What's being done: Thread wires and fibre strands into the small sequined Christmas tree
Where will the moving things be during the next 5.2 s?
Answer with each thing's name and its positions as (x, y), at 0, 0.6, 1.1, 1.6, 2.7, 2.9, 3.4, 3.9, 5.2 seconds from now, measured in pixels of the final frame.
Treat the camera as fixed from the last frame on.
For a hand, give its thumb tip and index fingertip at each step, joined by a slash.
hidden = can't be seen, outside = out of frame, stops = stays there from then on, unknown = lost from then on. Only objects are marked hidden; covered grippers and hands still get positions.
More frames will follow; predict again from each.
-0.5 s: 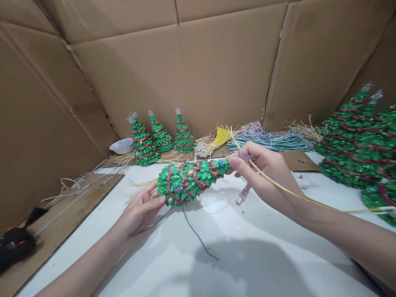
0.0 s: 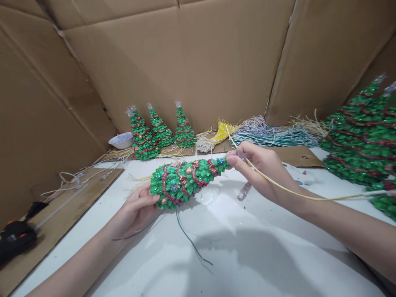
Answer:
small green sequined Christmas tree: (184, 180) (182, 182) (177, 186) (169, 181) (179, 185) (174, 185) (172, 184) (177, 185) (186, 193)
yellow and white LED wire: (296, 194) (252, 174) (265, 172) (252, 194) (273, 186) (286, 187) (288, 200) (244, 188) (249, 207)
slim pinkish metal craft tool: (246, 189) (246, 189) (246, 189) (240, 193) (221, 174) (227, 173) (225, 178) (221, 181) (219, 185)
left hand: (165, 195)/(172, 180) (165, 194)/(169, 182) (155, 192)/(158, 185) (150, 189)/(156, 178) (158, 193)/(160, 185) (152, 192)/(155, 184) (149, 190)/(157, 175) (158, 190)/(162, 182) (178, 200)/(185, 185)
right hand: (227, 158)/(236, 166) (223, 165)/(232, 170) (238, 170)/(246, 172) (248, 189)/(244, 194) (235, 173)/(241, 174) (241, 174)/(250, 177) (241, 179)/(249, 185) (241, 182)/(240, 190) (223, 184)/(232, 187)

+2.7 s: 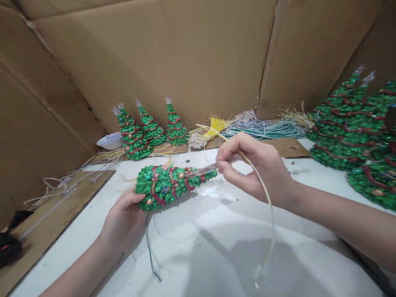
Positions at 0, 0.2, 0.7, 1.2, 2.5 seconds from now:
small green sequined Christmas tree: (170, 183) (166, 184) (164, 183) (169, 183) (178, 191)
yellow and white LED wire: (260, 177) (271, 177) (273, 189) (234, 182) (241, 199)
slim pinkish metal craft tool: (209, 168) (214, 167) (213, 172) (211, 176) (211, 181)
left hand: (148, 193)/(151, 184) (143, 192)/(146, 183) (140, 191)/(149, 174) (149, 190)/(153, 182) (170, 198)/(177, 183)
right hand: (224, 167)/(229, 167) (230, 167)/(237, 170) (230, 173)/(236, 178) (231, 175)/(230, 184) (215, 179)/(224, 181)

